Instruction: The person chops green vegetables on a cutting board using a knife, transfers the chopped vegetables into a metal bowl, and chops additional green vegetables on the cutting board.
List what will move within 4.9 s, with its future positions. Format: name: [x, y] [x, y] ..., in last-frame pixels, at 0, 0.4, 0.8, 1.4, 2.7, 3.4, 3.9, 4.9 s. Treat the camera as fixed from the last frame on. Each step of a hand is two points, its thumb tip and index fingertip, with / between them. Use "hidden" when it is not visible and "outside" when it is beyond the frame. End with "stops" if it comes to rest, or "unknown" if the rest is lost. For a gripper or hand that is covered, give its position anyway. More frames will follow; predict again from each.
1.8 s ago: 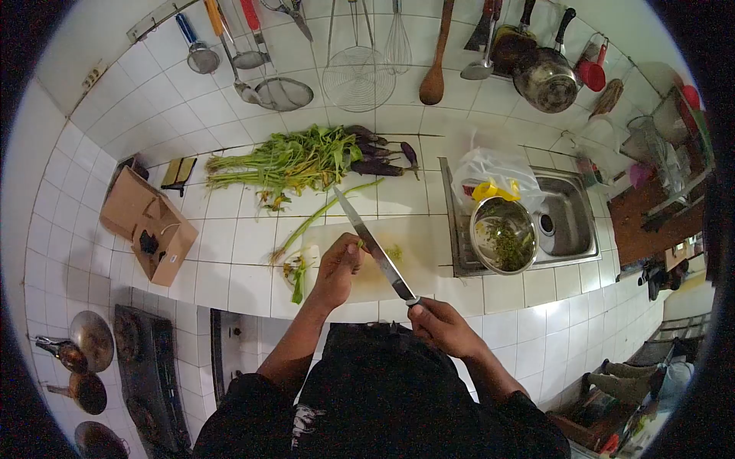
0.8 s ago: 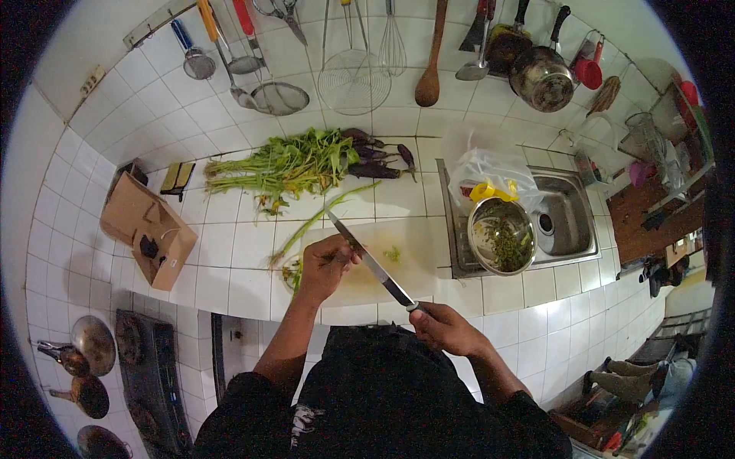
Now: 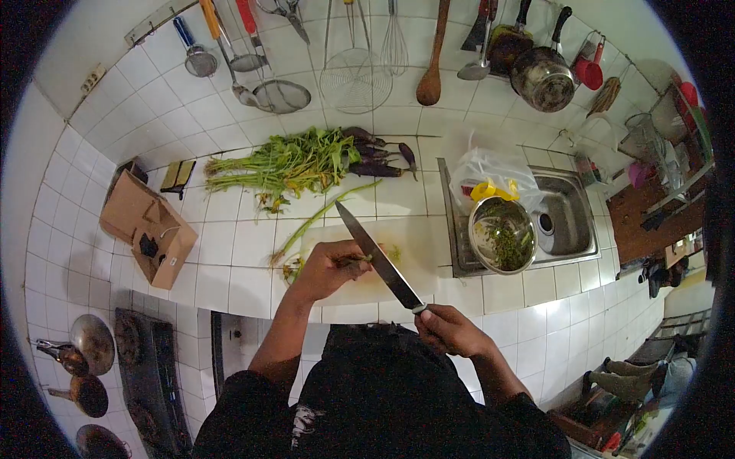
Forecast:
large kitchen knife: [388, 269] [387, 273] [381, 274] [370, 275] [408, 256] [394, 252] [404, 251] [403, 256]
short green stalk piece: [358, 258] [355, 257] [349, 254] [341, 253] [370, 242] [362, 234] [360, 239] [364, 252]
left hand: [368, 269]/[373, 263] [362, 262]/[363, 264] [354, 258]/[354, 257] [349, 268]/[347, 264] [375, 245]/[378, 244] [356, 238]/[371, 242] [361, 243]/[361, 241] [338, 266]/[336, 263]
right hand: [422, 313]/[420, 330] [425, 315]/[426, 331] [418, 316]/[416, 327] [408, 320]/[404, 332] [426, 289]/[426, 305] [421, 295]/[420, 312] [429, 290]/[428, 311] [427, 293]/[428, 312]

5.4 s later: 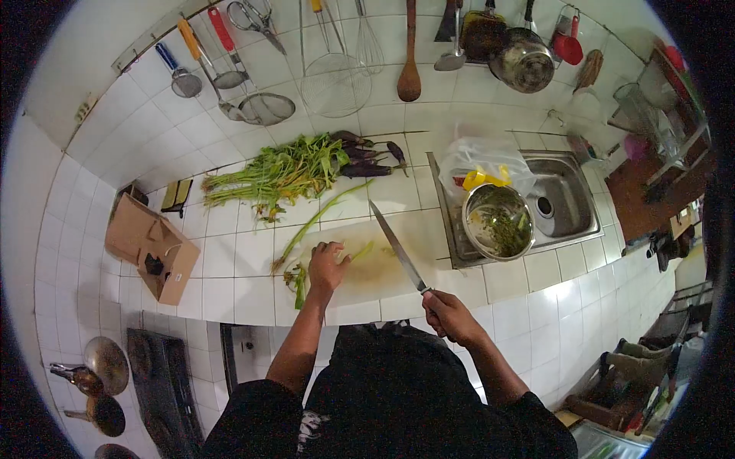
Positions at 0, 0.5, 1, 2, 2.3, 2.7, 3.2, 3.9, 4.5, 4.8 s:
large kitchen knife: [403, 256] [424, 269] [401, 279] [382, 285] [379, 278] [384, 290] [383, 282] stops
short green stalk piece: [361, 250] [338, 255] [360, 253] [358, 259] stops
left hand: [345, 258]/[340, 248] [339, 254]/[340, 242] [361, 259]/[362, 254] [356, 265]/[361, 258] stops
right hand: [427, 291]/[429, 309] [440, 305]/[441, 321] [412, 304]/[414, 316] [389, 307]/[398, 314] [382, 295]/[391, 302] [391, 309]/[398, 314] [388, 303]/[398, 309] stops

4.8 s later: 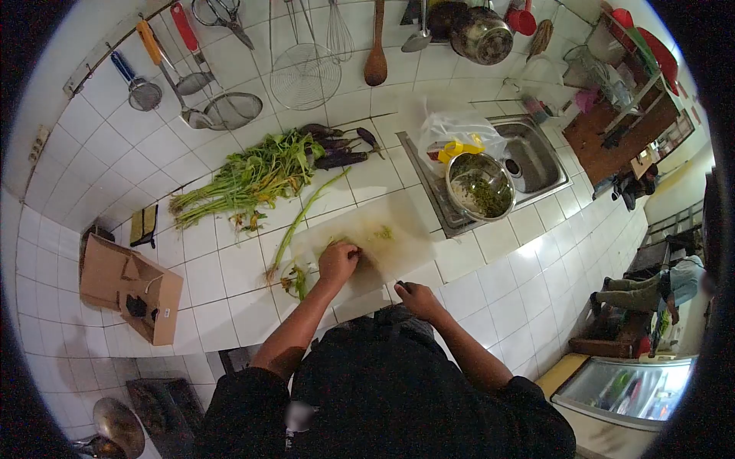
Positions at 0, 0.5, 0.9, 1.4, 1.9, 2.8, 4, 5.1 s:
short green stalk piece: [357, 252] [359, 248] [358, 249] [358, 249] [356, 250] [360, 243] [358, 243] [334, 242]
left hand: [355, 256]/[355, 250] [357, 253]/[357, 246] [357, 254]/[358, 247] [358, 255]/[357, 247] [355, 254]/[353, 245] [359, 246]/[356, 239] [360, 246]/[357, 241] [327, 260]/[323, 256]

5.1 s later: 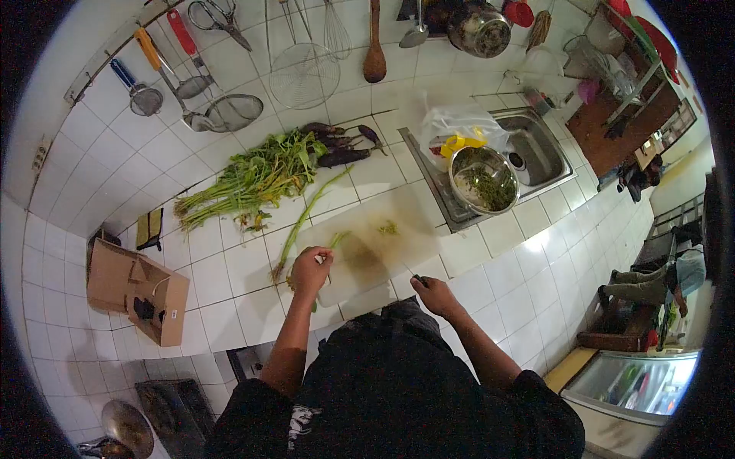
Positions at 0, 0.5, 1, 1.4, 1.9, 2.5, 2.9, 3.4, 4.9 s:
short green stalk piece: [338, 239] [337, 238] [364, 245] [368, 247] [368, 249] [367, 248] stops
left hand: [332, 257]/[328, 253] [342, 242]/[338, 231] [361, 250]/[361, 244] [363, 251]/[367, 243] [366, 252]/[368, 246] [366, 251]/[367, 244] [365, 254]/[365, 246] stops

